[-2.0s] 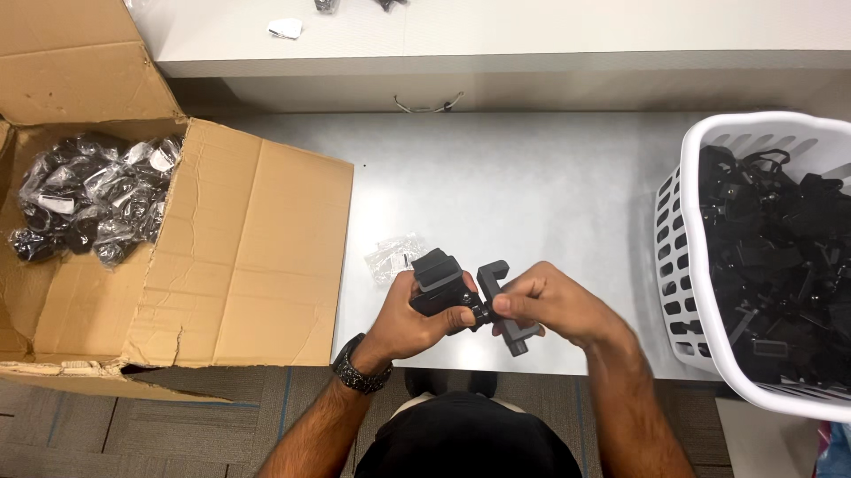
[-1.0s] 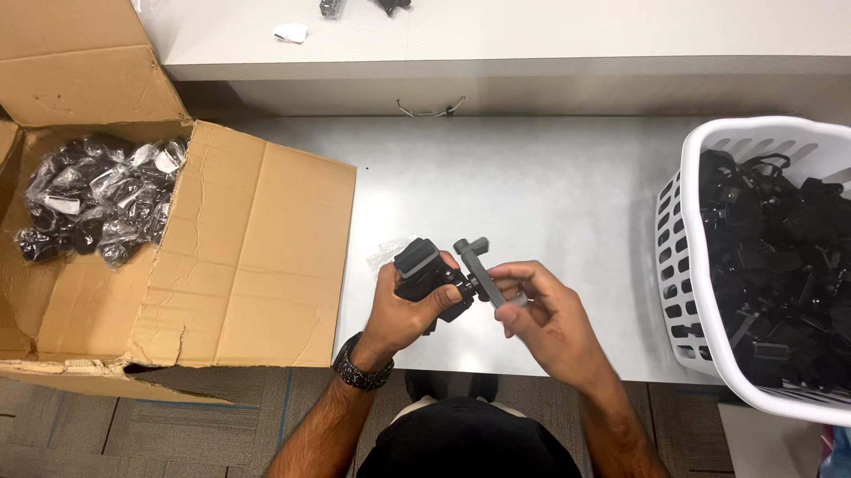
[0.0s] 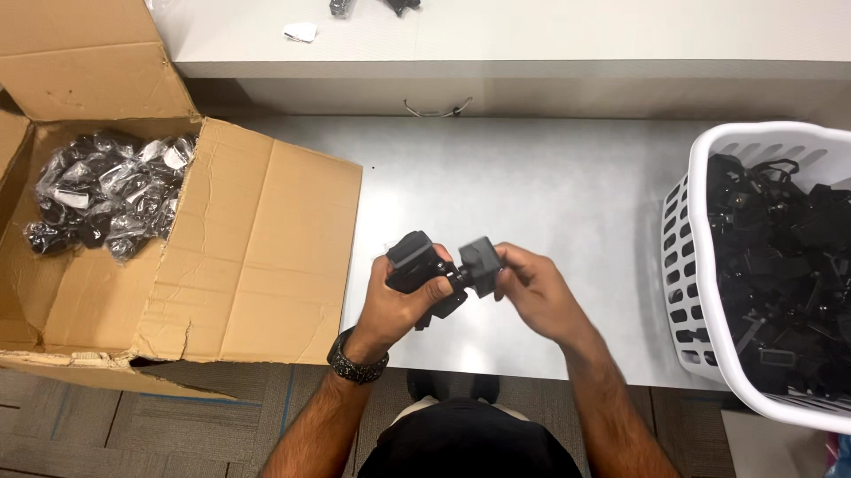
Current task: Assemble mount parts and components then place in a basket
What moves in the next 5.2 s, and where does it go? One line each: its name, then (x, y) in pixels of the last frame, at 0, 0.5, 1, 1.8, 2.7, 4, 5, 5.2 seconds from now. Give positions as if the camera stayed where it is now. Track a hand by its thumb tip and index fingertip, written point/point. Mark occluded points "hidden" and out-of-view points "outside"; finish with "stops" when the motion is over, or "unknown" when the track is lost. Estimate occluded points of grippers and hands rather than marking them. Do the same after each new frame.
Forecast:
black head strap mount: (420, 272) (429, 280) (443, 301) (443, 289) (438, 261) (441, 295) (448, 279) (453, 273)
black phone clamp: (480, 266) (476, 274) (507, 327) (508, 308) (494, 275) (483, 326) (517, 261) (542, 256)
left hand: (459, 283)/(455, 263) (451, 276)/(461, 271) (475, 304)/(479, 298) (494, 322)/(480, 287) (448, 291)/(471, 301) (472, 288)/(463, 269) (430, 317)/(437, 269) (411, 311)/(421, 295)
right hand: (489, 269)/(470, 273) (481, 311)/(490, 278) (483, 368)/(483, 299) (501, 355)/(488, 293) (489, 255)/(484, 297) (489, 282)/(463, 272) (514, 272)/(487, 264) (543, 268)/(504, 252)

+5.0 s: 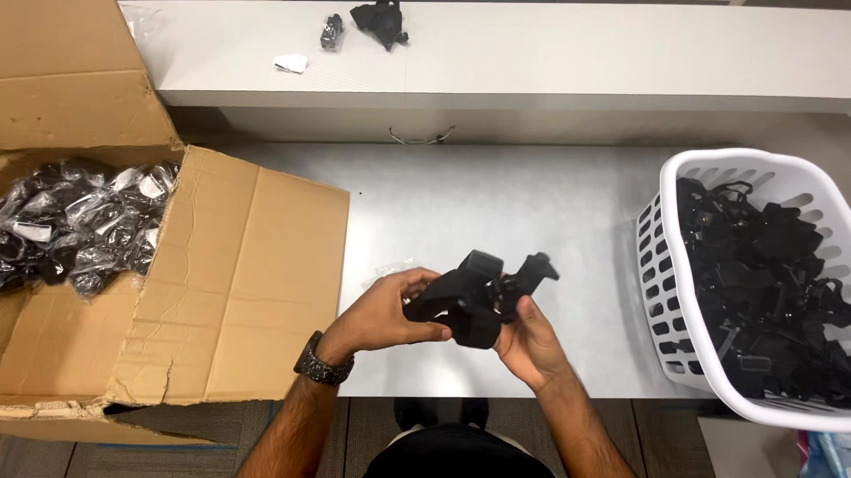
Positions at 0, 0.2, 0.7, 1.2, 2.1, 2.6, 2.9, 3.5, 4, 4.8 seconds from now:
black head strap mount: (461, 300) (468, 294) (501, 297) (561, 304) (768, 329) (810, 237) (826, 191) (772, 204) hidden hidden
black phone clamp: (527, 280) (553, 274) (595, 297) (667, 327) (806, 345) (814, 227) hidden hidden hidden hidden
clear plastic bag with label: (382, 276) (382, 276) (382, 276) (382, 276) (382, 276) (382, 276) (382, 276) (382, 276) (382, 276) (403, 290)
left hand: (450, 338)/(451, 290) (432, 333)/(439, 317) (474, 328)/(484, 261) (501, 287)/(507, 263) (782, 317)/(762, 285) (665, 318)/(639, 294) (599, 321)/(583, 302) (603, 310)/(587, 290) (514, 285)/(500, 271) (408, 301)/(373, 281)
right hand: (525, 290)/(498, 283) (554, 285)/(517, 271) (596, 305)/(564, 293) (663, 338)/(624, 296) (789, 349)/(794, 316) (804, 231)/(817, 221) (787, 207)/(806, 187) (728, 220)/(741, 202) (631, 246)/(625, 232) (440, 301)/(440, 279)

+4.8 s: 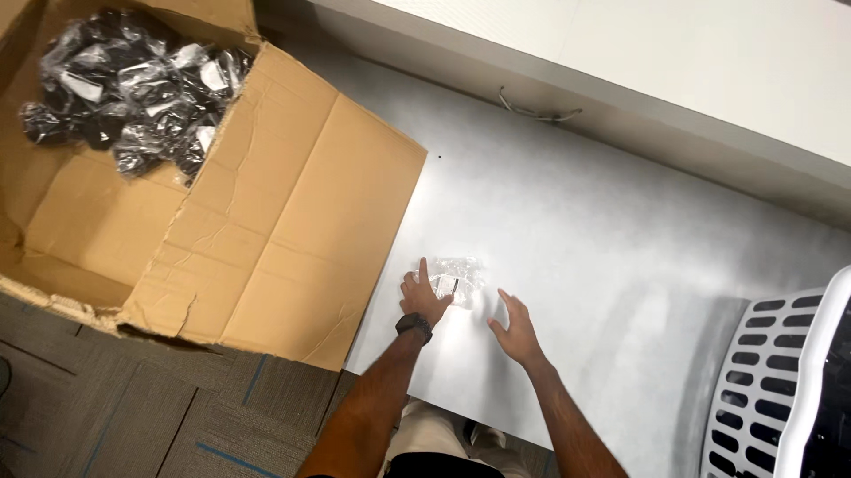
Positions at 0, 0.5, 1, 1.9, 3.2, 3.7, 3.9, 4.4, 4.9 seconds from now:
clear plastic bag with label: (451, 281) (440, 286) (444, 285) (653, 448) outside outside outside outside hidden
small clear plastic bag: (472, 271) (468, 278) (519, 314) outside outside outside outside hidden hidden
left hand: (452, 298)/(422, 261) (439, 294)/(431, 269) (467, 299)/(463, 300) outside outside outside outside outside outside
right hand: (489, 317)/(497, 291) (477, 286)/(474, 270) (522, 324)/(520, 323) outside outside outside outside outside outside

